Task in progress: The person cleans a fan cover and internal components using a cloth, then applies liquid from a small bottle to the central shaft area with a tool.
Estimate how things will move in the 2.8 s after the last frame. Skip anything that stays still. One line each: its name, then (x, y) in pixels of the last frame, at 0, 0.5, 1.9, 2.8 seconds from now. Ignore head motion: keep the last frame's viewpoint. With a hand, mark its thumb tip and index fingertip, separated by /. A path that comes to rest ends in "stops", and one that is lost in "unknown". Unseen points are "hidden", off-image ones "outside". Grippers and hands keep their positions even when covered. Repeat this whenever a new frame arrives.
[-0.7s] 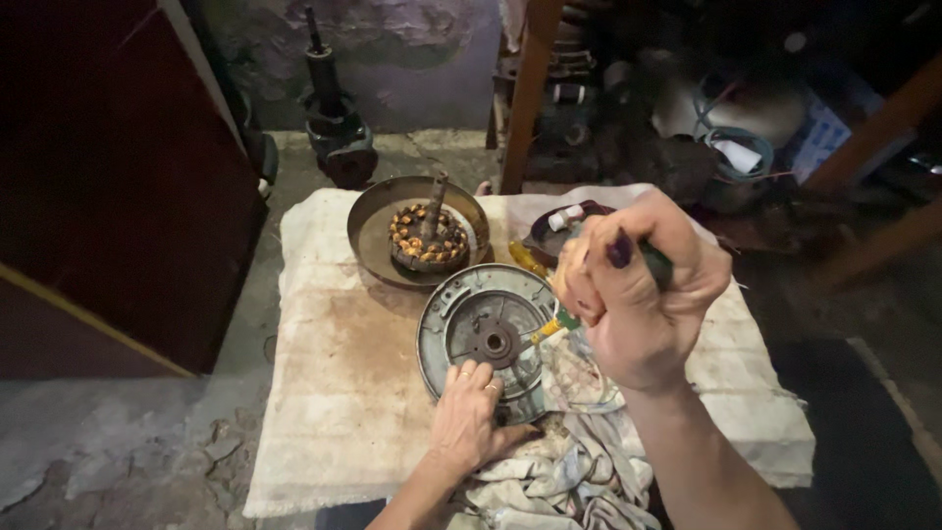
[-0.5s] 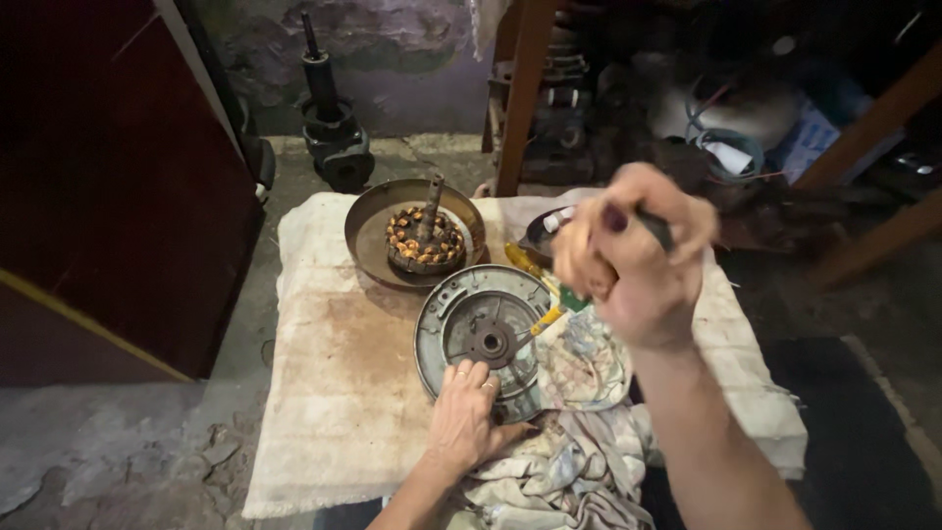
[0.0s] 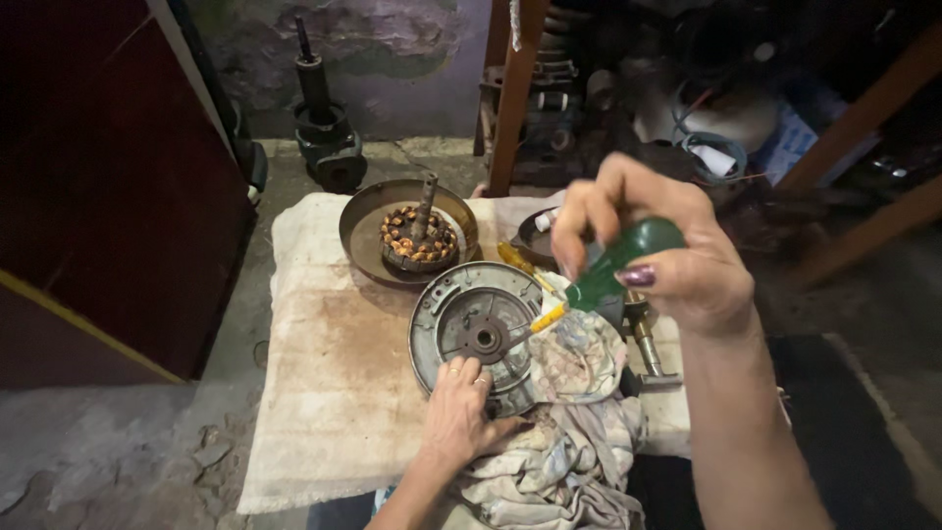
green-handled screwdriver with yellow shaft sleeve: (587, 287) (574, 253) (567, 261) (568, 263)
left hand: (514, 424)/(489, 383) (524, 323)/(537, 298) (524, 326)/(532, 313) (528, 322)/(535, 308)
right hand: (626, 266)/(624, 262) (582, 213)/(600, 179) (557, 258)/(573, 205) (548, 250)/(585, 180)

